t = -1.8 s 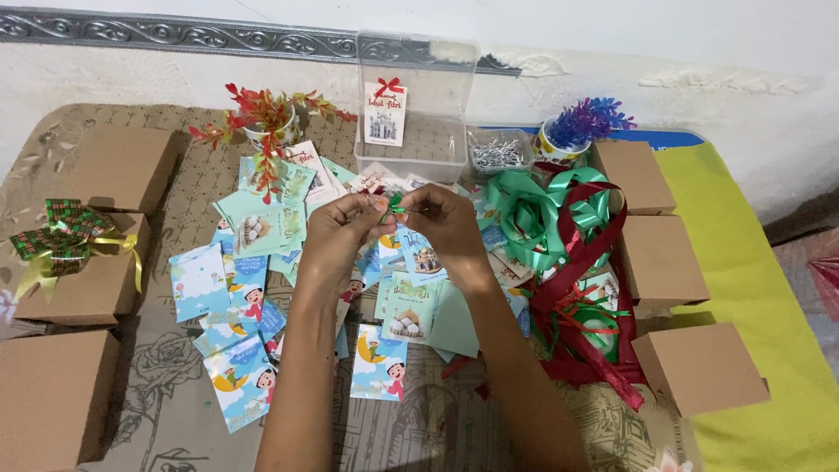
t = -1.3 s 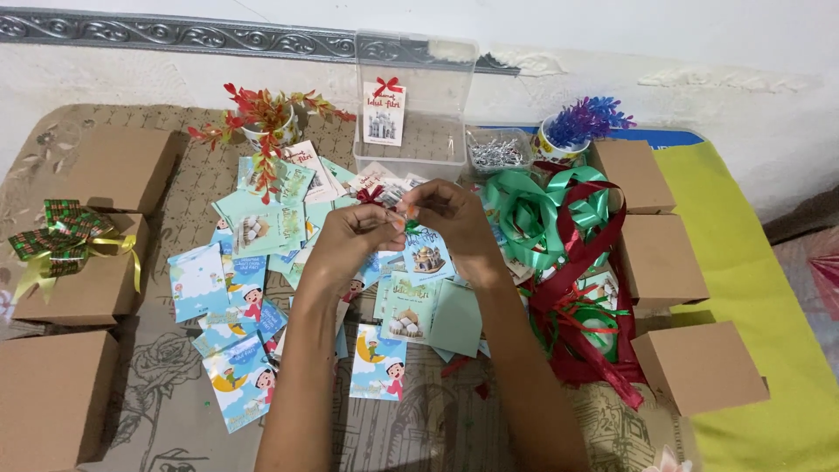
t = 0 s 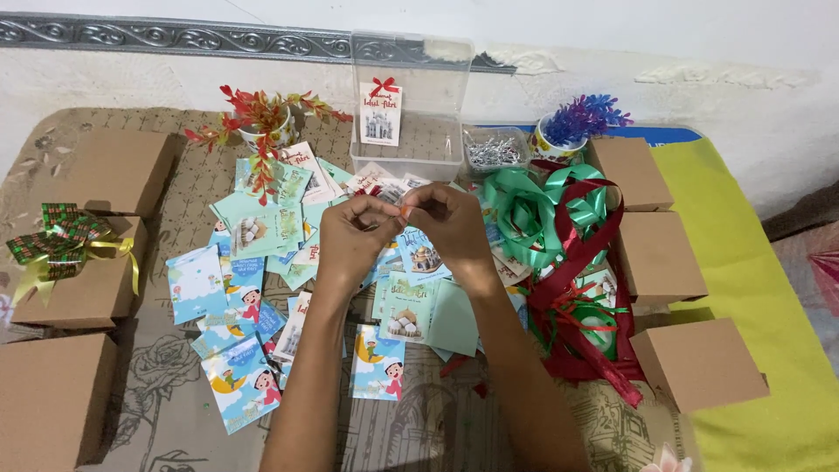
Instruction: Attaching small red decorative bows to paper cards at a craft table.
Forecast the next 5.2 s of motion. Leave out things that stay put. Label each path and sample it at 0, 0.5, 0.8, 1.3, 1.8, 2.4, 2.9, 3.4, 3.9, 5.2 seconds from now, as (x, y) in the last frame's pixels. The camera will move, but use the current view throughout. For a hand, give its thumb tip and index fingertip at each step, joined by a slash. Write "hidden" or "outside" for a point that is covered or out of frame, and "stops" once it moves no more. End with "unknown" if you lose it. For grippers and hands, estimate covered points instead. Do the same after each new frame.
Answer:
left hand: (403, 223)/(402, 213) (415, 220)/(410, 208) (413, 219)/(410, 207) (414, 220)/(409, 201) (405, 217)/(404, 195) (411, 219)/(403, 198) (406, 213)/(398, 198) (404, 211)/(395, 197) (400, 210)/(392, 196) (397, 215)/(410, 202)
right hand: (404, 211)/(402, 206) (412, 205)/(408, 204) (416, 204)/(414, 199) (415, 204)/(420, 195) (417, 199)/(426, 191) (418, 202)/(426, 192) (416, 204)/(422, 190) (413, 202)/(406, 190) (416, 202)/(404, 203) (430, 194)/(416, 204)

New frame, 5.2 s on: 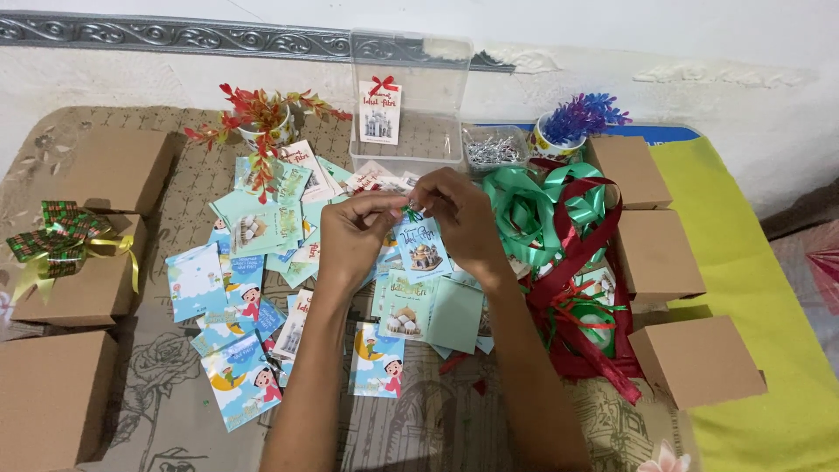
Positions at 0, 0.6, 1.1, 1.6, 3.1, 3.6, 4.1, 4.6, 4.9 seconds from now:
left hand: (396, 213)/(409, 199) (401, 213)/(408, 199) (404, 210)/(403, 197) (399, 206)/(399, 193) (408, 211)/(411, 197) (411, 213)/(413, 198) stops
right hand: (429, 192)/(415, 202) (430, 192)/(415, 202) (416, 194)/(410, 190) (404, 204)/(407, 196) (430, 188)/(425, 193) (423, 187)/(420, 195) (428, 184)/(422, 192) stops

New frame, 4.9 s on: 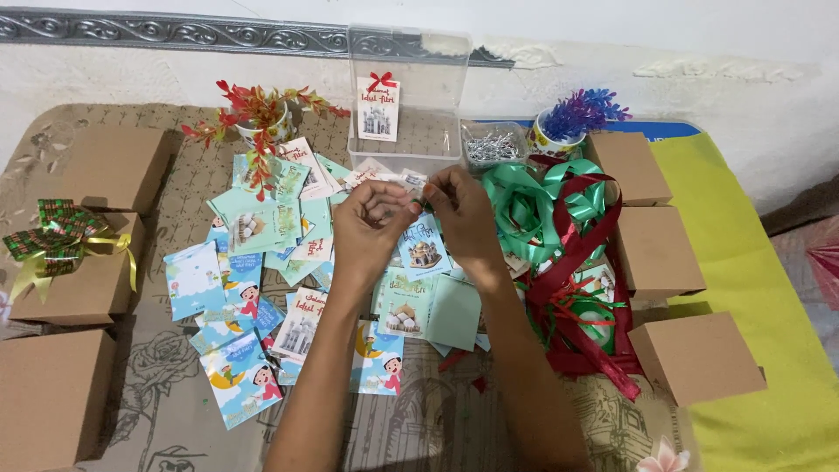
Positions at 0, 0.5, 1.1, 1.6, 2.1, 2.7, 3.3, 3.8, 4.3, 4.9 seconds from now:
small green ribbon bow: (425, 206) (427, 205) (424, 216) (426, 222) (429, 221) (419, 220) (419, 229) (422, 214) hidden hidden
light blue mosque greeting card: (421, 245) (421, 245) (421, 245) (423, 243) (421, 236) (414, 215) (417, 221) (406, 210) (411, 198) (416, 202)
left hand: (415, 207)/(405, 193) (407, 226)/(401, 213) (414, 242)/(396, 224) (431, 254)/(404, 231) (416, 235)/(405, 226) (408, 218)/(400, 194) (401, 217)/(390, 186) (407, 211)/(395, 198) (408, 217)/(403, 205) (405, 218)/(404, 202)
right hand: (429, 183)/(427, 195) (437, 182)/(435, 193) (429, 194)/(428, 204) (430, 200)/(428, 209) (434, 197)/(432, 209) (424, 191)/(423, 202) (422, 203)/(422, 217) (424, 192)/(427, 204) (420, 206)/(422, 216) (419, 208)/(424, 217)

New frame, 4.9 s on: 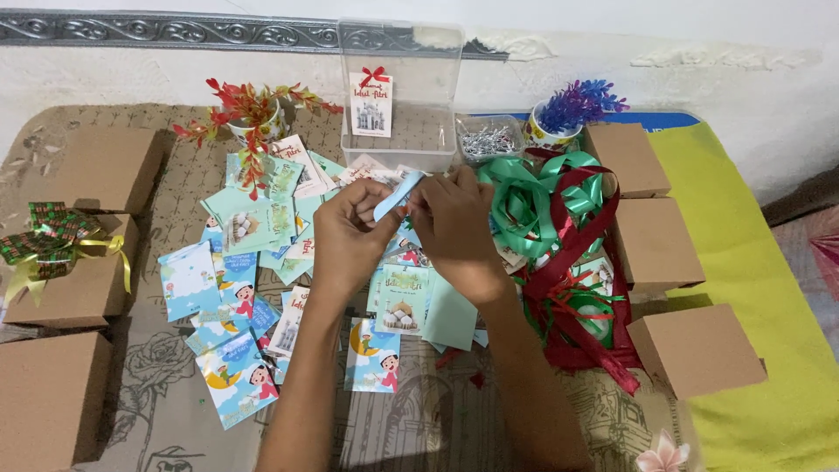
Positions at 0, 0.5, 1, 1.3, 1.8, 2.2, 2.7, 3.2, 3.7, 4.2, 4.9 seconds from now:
left hand: (397, 215)/(396, 199) (400, 216)/(400, 203) (399, 211)/(402, 191) (399, 210)/(402, 191) (392, 206)/(394, 191) (394, 197)/(398, 193) (399, 196)/(399, 192) (400, 199)/(397, 193) (389, 200)/(391, 194) stops
right hand: (411, 205)/(416, 214) (416, 205)/(417, 212) (418, 193)/(414, 201) (417, 195)/(418, 200) (410, 195)/(408, 198) stops

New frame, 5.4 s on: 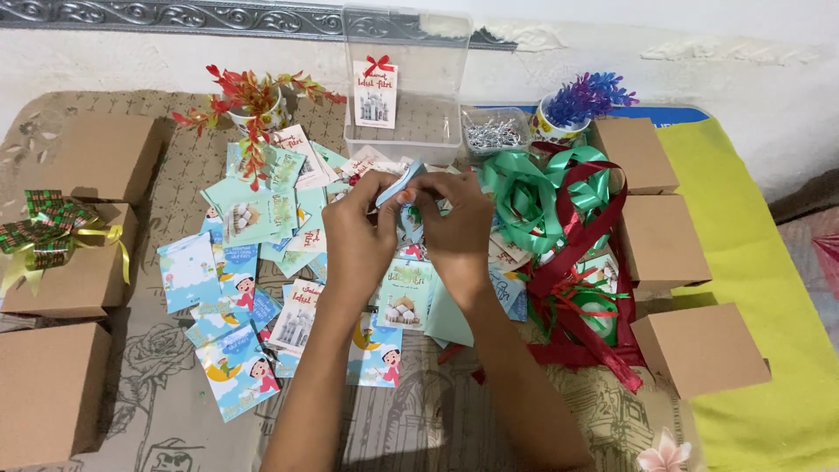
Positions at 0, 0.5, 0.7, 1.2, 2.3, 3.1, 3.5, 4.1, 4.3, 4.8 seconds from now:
light blue mosque greeting card: (401, 191) (403, 190) (403, 190) (405, 191) (407, 194) (403, 199) (406, 194) (397, 204) stops
left hand: (399, 196)/(402, 188) (401, 196)/(403, 184) (402, 200)/(405, 186) (404, 199)/(408, 181) (376, 203)/(409, 186) (391, 199)/(400, 184) (386, 203)/(400, 189) (387, 194)/(395, 179) stops
right hand: (414, 187)/(410, 186) (417, 190)/(409, 185) (420, 189)/(409, 188) (422, 186)/(412, 190) (423, 184)/(438, 170) (417, 188)/(431, 162) (409, 190)/(424, 164) (408, 197)/(428, 174) (410, 197)/(431, 163) (410, 198)/(434, 166)

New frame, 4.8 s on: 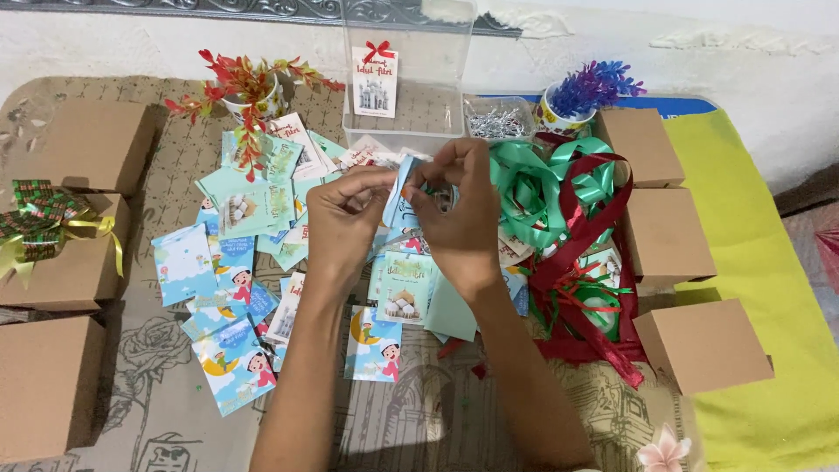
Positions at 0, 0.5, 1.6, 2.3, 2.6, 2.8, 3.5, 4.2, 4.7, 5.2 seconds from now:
small green ribbon bow: hidden hidden (424, 209) (422, 210) (423, 210) (422, 210) (420, 204) (417, 187) (399, 194) (406, 185)
light blue mosque greeting card: (400, 201) (405, 202) (414, 201) (416, 206) (416, 205) (416, 205) (416, 216) (418, 223) (391, 226) (387, 206)
left hand: (389, 188)/(403, 169) (394, 194)/(406, 170) (410, 196)/(417, 175) (404, 194)/(415, 176) (400, 194)/(415, 178) (402, 193)/(416, 176) (399, 197)/(411, 183) (388, 178)/(396, 174) (382, 181)/(386, 174) (339, 158)/(369, 148)
right hand: (411, 191)/(437, 158) (416, 192)/(436, 150) (429, 192)/(450, 167) (427, 195)/(449, 158) (424, 198)/(442, 160) (427, 201)/(442, 161) (435, 173)/(450, 154) (418, 187)/(412, 181) (410, 201)/(406, 161) (423, 175)/(418, 169)

